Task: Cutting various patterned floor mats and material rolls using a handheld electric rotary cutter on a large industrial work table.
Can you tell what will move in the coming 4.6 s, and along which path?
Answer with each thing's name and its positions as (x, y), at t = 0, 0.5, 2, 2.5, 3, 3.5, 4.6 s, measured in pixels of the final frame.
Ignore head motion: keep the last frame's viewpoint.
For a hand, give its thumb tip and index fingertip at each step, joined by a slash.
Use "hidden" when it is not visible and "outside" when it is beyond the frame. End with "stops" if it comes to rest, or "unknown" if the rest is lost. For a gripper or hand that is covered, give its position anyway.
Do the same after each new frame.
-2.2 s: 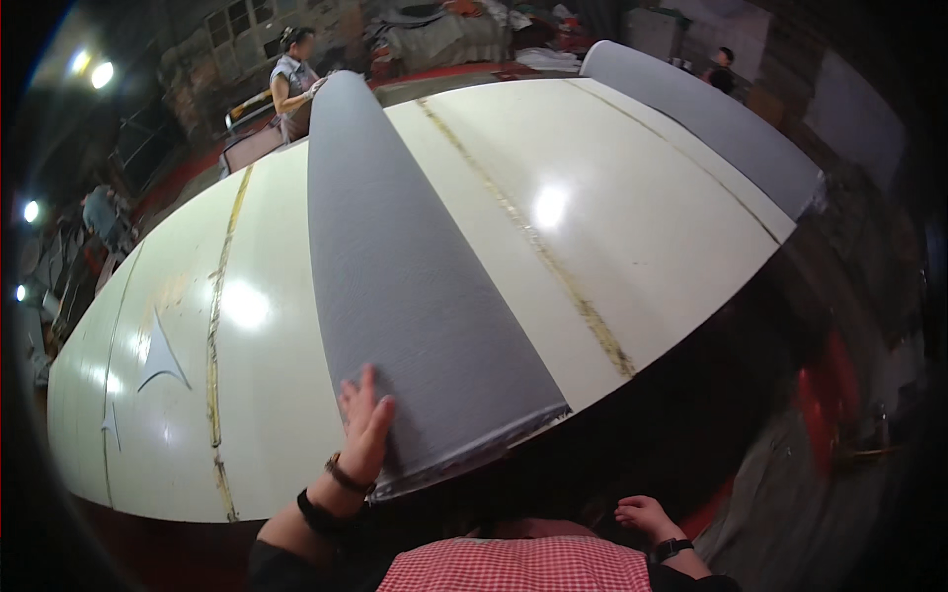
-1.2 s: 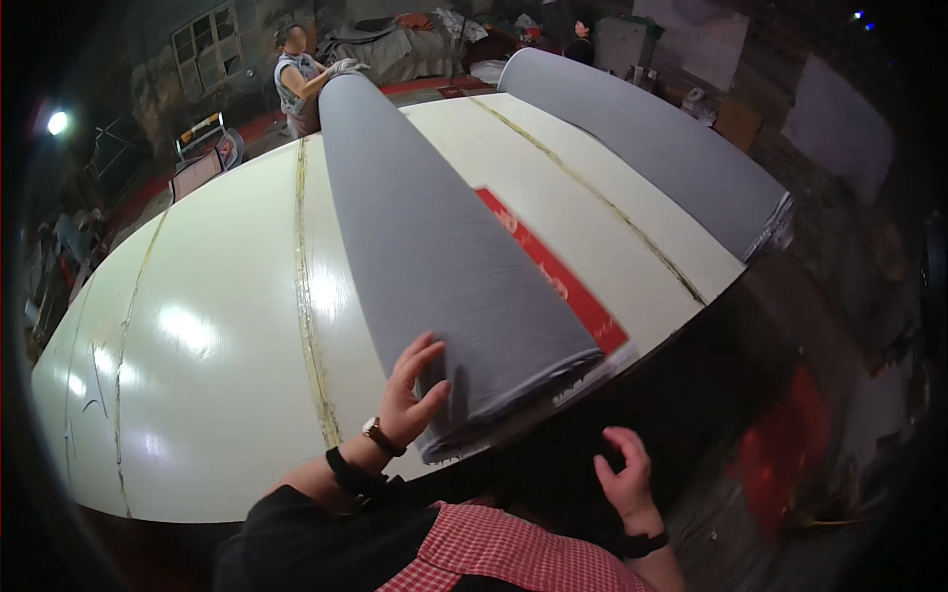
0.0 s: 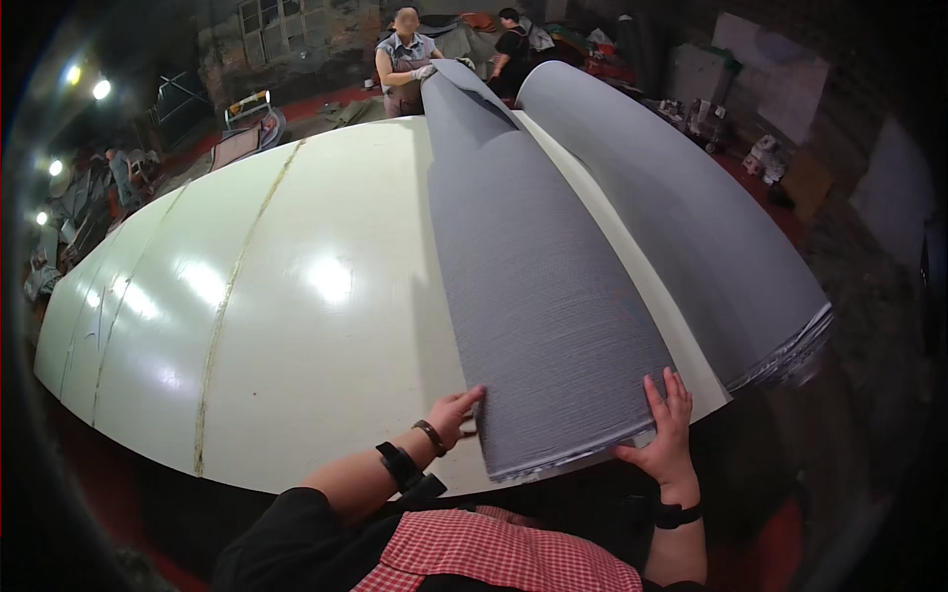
grey-backed roll of printed floor mats: (533, 274) (629, 260) (217, 338) (145, 343) (97, 352) (74, 342) (58, 324)
left hand: (481, 383)/(473, 393) (656, 420)/(673, 352) (271, 591)/(265, 587) outside (83, 420)/(82, 413) (93, 358)/(96, 355) (101, 330)/(101, 331)
right hand: (608, 449)/(645, 384) (782, 300)/(766, 306) (304, 461)/(274, 412) (136, 430)/(115, 406) (99, 417)/(92, 398) (74, 408)/(76, 396) (70, 380)/(67, 366)

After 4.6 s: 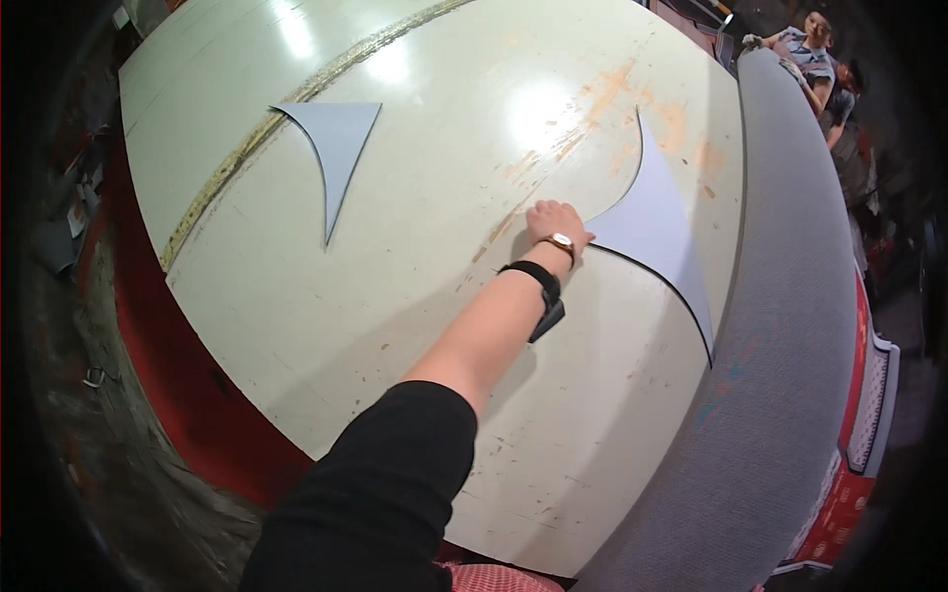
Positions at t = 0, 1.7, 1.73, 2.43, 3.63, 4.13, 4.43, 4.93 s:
grey-backed roll of printed floor mats: (778, 340) (734, 532) (735, 529) (489, 492) (605, 149) stops
large grey triangular mat offcut: (652, 225) (233, 579) stops
crumpled grey-green tarp: (116, 385) (116, 385) (116, 385) (116, 385) (116, 385) (165, 515) (174, 508) (153, 505)
left hand: (580, 228)/(555, 213) (274, 577)/(262, 567) (294, 563)/(276, 546) (315, 494)/(284, 500) (225, 521)/(230, 524) (207, 493)/(209, 494) (217, 487)/(216, 488) (235, 496)/(237, 489)
right hand: outside/(761, 586) (689, 588)/(675, 562) outside/(683, 565) outside (208, 399)/(209, 383) (277, 426)/(285, 419) (267, 461)/(276, 458) (308, 504)/(319, 499)

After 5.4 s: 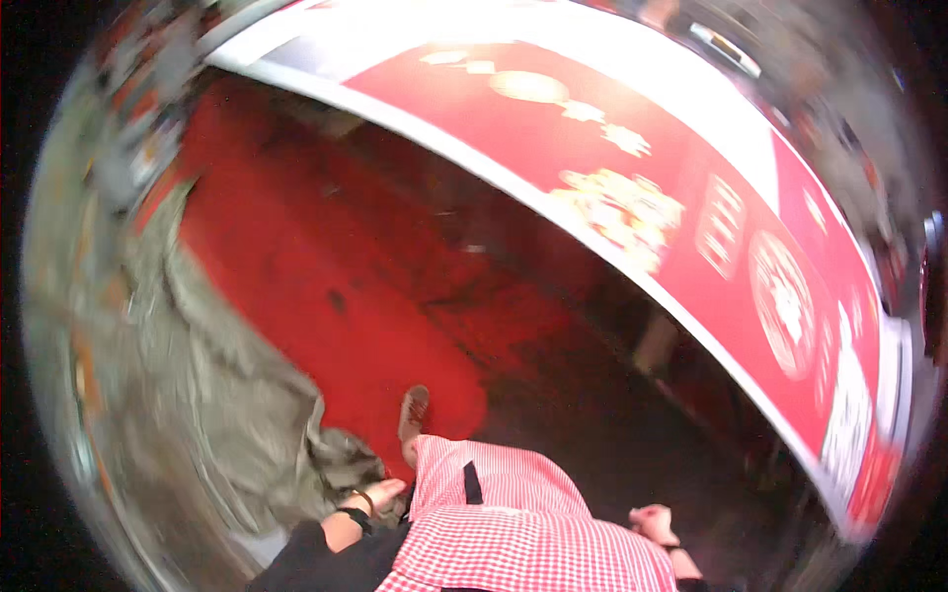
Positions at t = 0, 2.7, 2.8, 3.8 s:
left hand: (405, 486)/(404, 483) (832, 501)/(838, 488) (835, 502)/(841, 487) (834, 516)/(841, 494)
right hand: (629, 515)/(632, 519) (800, 563)/(798, 562) (801, 557)/(800, 556) (799, 554)/(796, 551)

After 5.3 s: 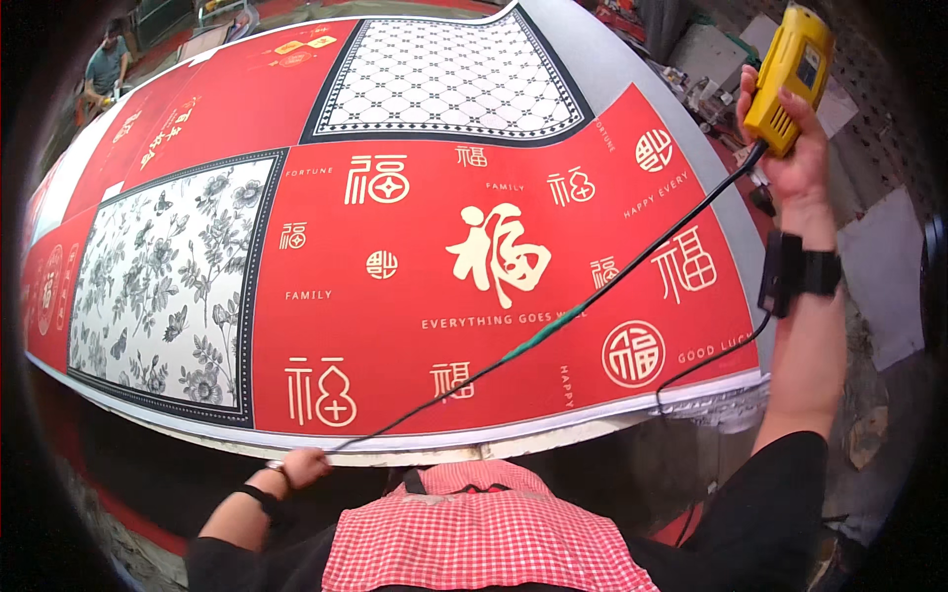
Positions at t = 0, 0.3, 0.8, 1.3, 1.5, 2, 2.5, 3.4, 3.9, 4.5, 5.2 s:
grey-backed roll of printed floor mats: (326, 207) (326, 207) (326, 207) (495, 176) (495, 171) (475, 184) (466, 200) (471, 207) (470, 210) (471, 208) (356, 332)
yellow corded electric rotary cutter: (789, 77) (755, 53) (682, 62) (622, 67) (600, 73) (583, 88) (581, 120) (580, 125) (577, 127) (569, 132) (548, 135)
left hand: (328, 469)/(326, 466) (346, 246)/(340, 244) (642, 156)/(666, 134) (667, 136)/(664, 130) (658, 144)/(651, 137) (610, 192)/(608, 178) (628, 192)/(632, 174) (627, 189)/(629, 170) (627, 190)/(629, 173) (625, 196)/(627, 175) (533, 232)/(544, 210)
right hand: (781, 99)/(755, 68) (757, 83)/(744, 70) (716, 96)/(702, 73) (660, 71)/(642, 53) (637, 70)/(620, 57) (620, 85)/(605, 73) (612, 114)/(601, 105) (612, 120)/(599, 113) (609, 122)/(594, 115) (600, 129)/(585, 120) (576, 138)/(563, 129)

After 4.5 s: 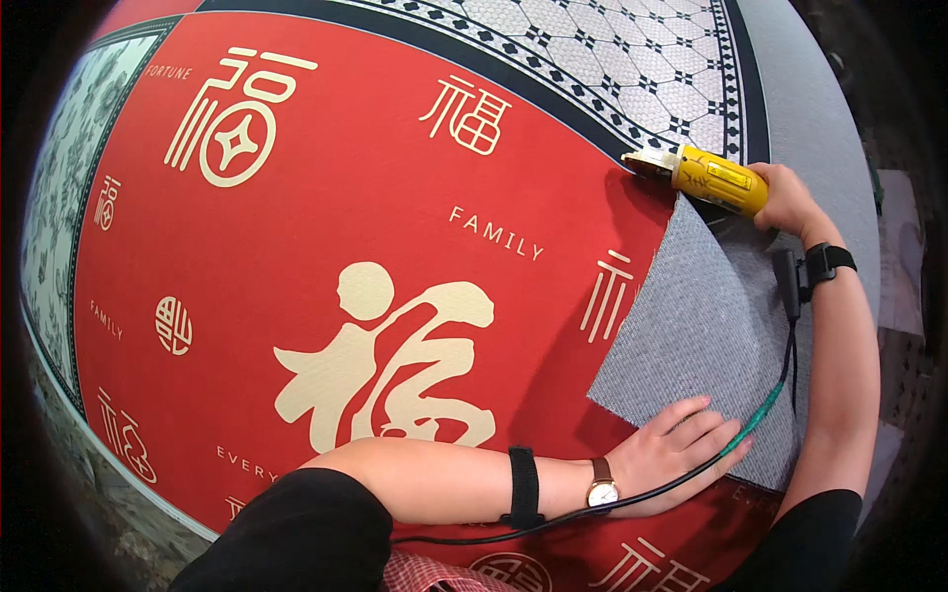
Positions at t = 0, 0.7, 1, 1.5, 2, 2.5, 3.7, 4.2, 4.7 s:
grey-backed roll of printed floor mats: (400, 244) (334, 204) stops
yellow corded electric rotary cutter: (708, 178) (668, 153) (648, 132) (572, 77) (473, 30) outside outside outside (151, 4)
left hand: (703, 465)/(746, 435) (483, 397)/(540, 371) (210, 244)/(204, 177) (226, 244)/(214, 177) (235, 241)/(221, 175) (244, 244)/(238, 179) (81, 156)/(75, 137) (78, 156)/(75, 138) unknown
right hand: (763, 224)/(748, 181) (715, 202)/(702, 164) (699, 183)/(687, 142) (632, 128)/(615, 88) (534, 70)/(521, 36) (412, 18)/outside outside (174, 3)/outside (148, 12)/outside

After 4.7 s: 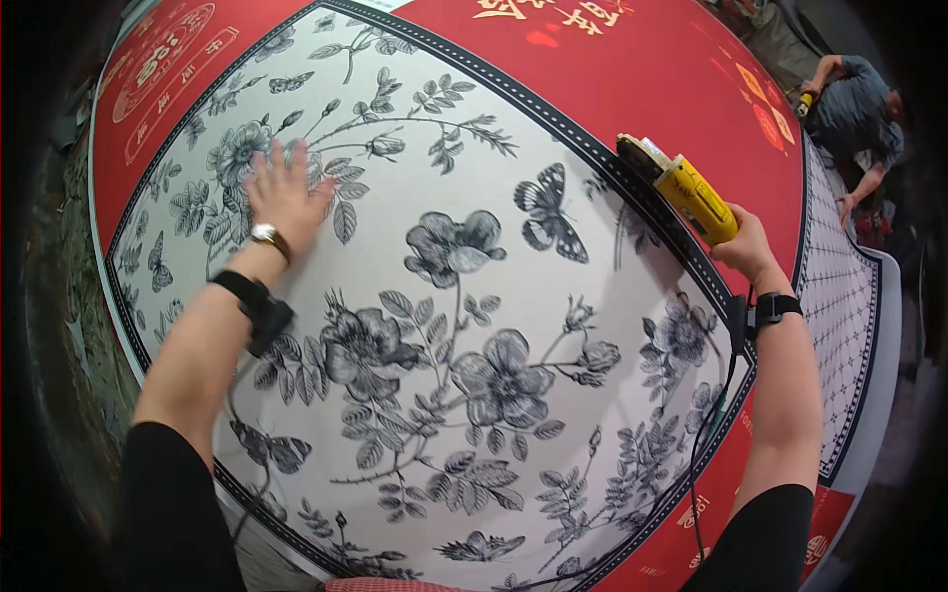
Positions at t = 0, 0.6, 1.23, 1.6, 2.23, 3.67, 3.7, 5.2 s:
yellow corded electric rotary cutter: (686, 194) (605, 111) (499, 32) (463, 21) outside outside outside outside
left hand: (325, 184)/(297, 141) (331, 193)/(305, 147) (337, 200)/(313, 154) (246, 116)/(235, 77) (210, 88)/(203, 68) (181, 51)/(178, 39) (181, 51)/(179, 39) (170, 31)/(170, 22)
right hand: (714, 248)/(714, 208) (632, 152)/(634, 128) (525, 65)/(526, 39) (486, 41)/(489, 19) (403, 8)/outside outside outside outside

